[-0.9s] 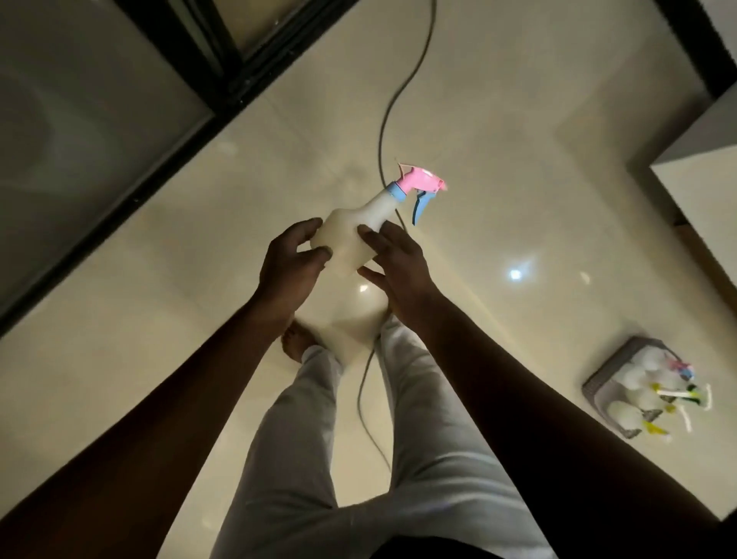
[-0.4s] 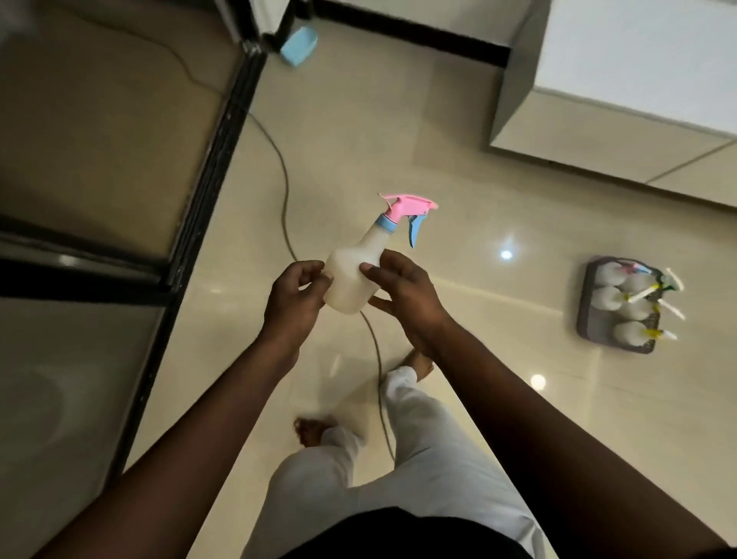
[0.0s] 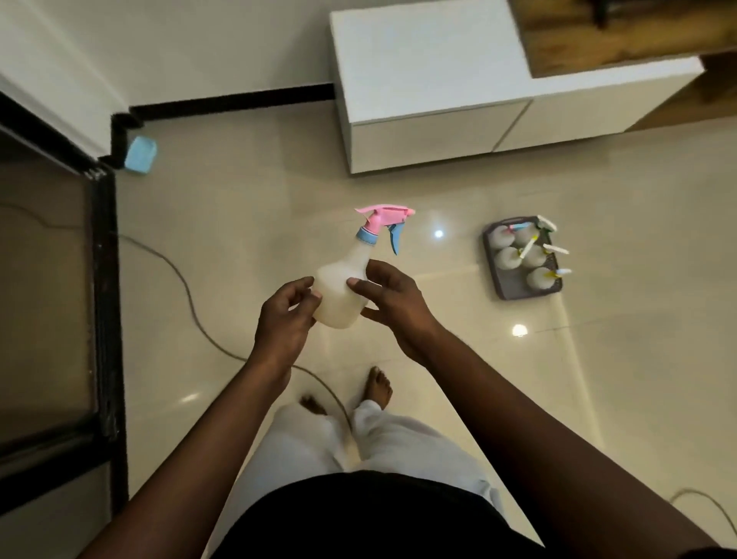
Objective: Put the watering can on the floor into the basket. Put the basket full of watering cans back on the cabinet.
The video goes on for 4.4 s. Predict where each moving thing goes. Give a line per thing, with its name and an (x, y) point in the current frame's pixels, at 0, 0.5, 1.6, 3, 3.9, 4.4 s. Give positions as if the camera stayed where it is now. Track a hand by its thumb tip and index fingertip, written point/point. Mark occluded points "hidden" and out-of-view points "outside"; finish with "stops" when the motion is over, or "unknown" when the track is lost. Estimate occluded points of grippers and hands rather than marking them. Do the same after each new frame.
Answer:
spray bottle with pink head and blue trigger: (350, 279) (465, 207) (565, 263) (525, 280) (523, 281) (546, 264)
gray perforated plastic basket: (523, 258) (523, 258) (523, 258) (523, 258) (525, 259) (537, 239)
left hand: (313, 295)/(314, 282) (432, 202)/(436, 196) (552, 258)/(553, 255) (506, 271)/(510, 270) (516, 223)/(520, 223) (523, 192)/(525, 193)
right hand: (354, 281)/(355, 266) (469, 207)/(477, 200) (559, 268)/(571, 267) (525, 297)/(532, 290) (539, 297)/(538, 293) (569, 279)/(565, 277)

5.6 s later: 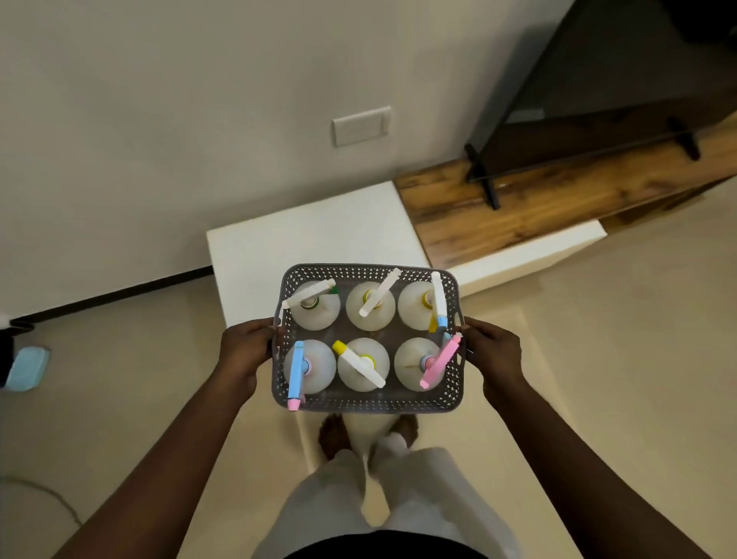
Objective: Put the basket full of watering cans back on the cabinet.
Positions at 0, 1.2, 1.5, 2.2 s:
spray bottle with pink head and blue trigger: (423, 363) (365, 256) stops
gray perforated plastic basket: (368, 339) (324, 252) stops
left hand: (280, 336)/(285, 326) (270, 275)/(274, 263) (270, 272)/(273, 260) (259, 269)/(254, 264)
right hand: (463, 332)/(460, 324) (380, 231)/(379, 227) (379, 234)/(378, 229) (381, 241)/(385, 231)

